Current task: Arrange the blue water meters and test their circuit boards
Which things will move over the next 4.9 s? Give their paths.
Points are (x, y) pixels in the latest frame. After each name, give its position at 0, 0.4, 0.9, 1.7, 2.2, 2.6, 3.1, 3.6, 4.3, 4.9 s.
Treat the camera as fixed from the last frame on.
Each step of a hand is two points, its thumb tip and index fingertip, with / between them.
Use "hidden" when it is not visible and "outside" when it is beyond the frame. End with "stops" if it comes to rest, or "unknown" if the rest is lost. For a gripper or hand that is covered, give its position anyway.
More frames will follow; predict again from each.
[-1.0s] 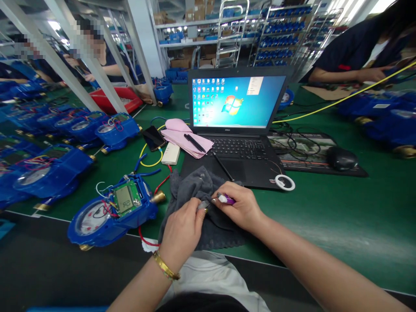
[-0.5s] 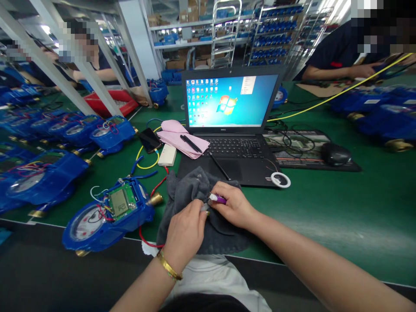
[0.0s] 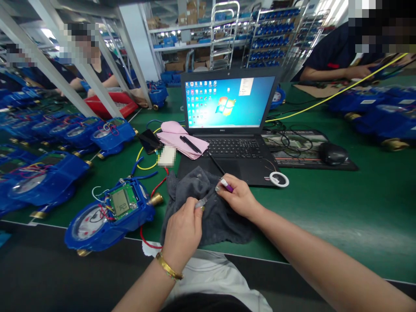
purple utility knife: (227, 185) (219, 195) (206, 185) hidden hidden hidden hidden hidden (176, 194) (176, 194)
red test cable with gray connector: (200, 204) (202, 206) (171, 212) (151, 188) (120, 197) (123, 201) (124, 205) (122, 207) (123, 212) (120, 212)
left hand: (199, 208)/(200, 211) (199, 209)/(202, 212) (168, 217)/(180, 209) (134, 243)/(100, 224) (137, 229)/(110, 203) (131, 227)/(108, 204) (132, 226)/(109, 205) (130, 228)/(109, 206) (127, 228)/(110, 208) (126, 229)/(110, 207)
right hand: (215, 191)/(220, 197) (209, 197)/(211, 200) (202, 189)/(196, 176) (135, 210)/(140, 199) (115, 214)/(111, 211) (117, 218)/(112, 218) (119, 220)/(111, 221) (115, 221)/(110, 222) (116, 225)/(110, 227) (113, 223)/(112, 226)

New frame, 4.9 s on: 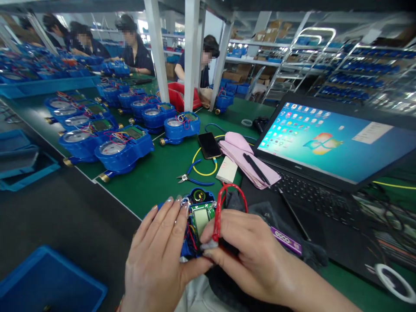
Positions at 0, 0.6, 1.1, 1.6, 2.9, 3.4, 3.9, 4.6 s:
red test cable with gray connector: (216, 234) (224, 225) (222, 227) (221, 229) (213, 228) (215, 228) (214, 228) (211, 228)

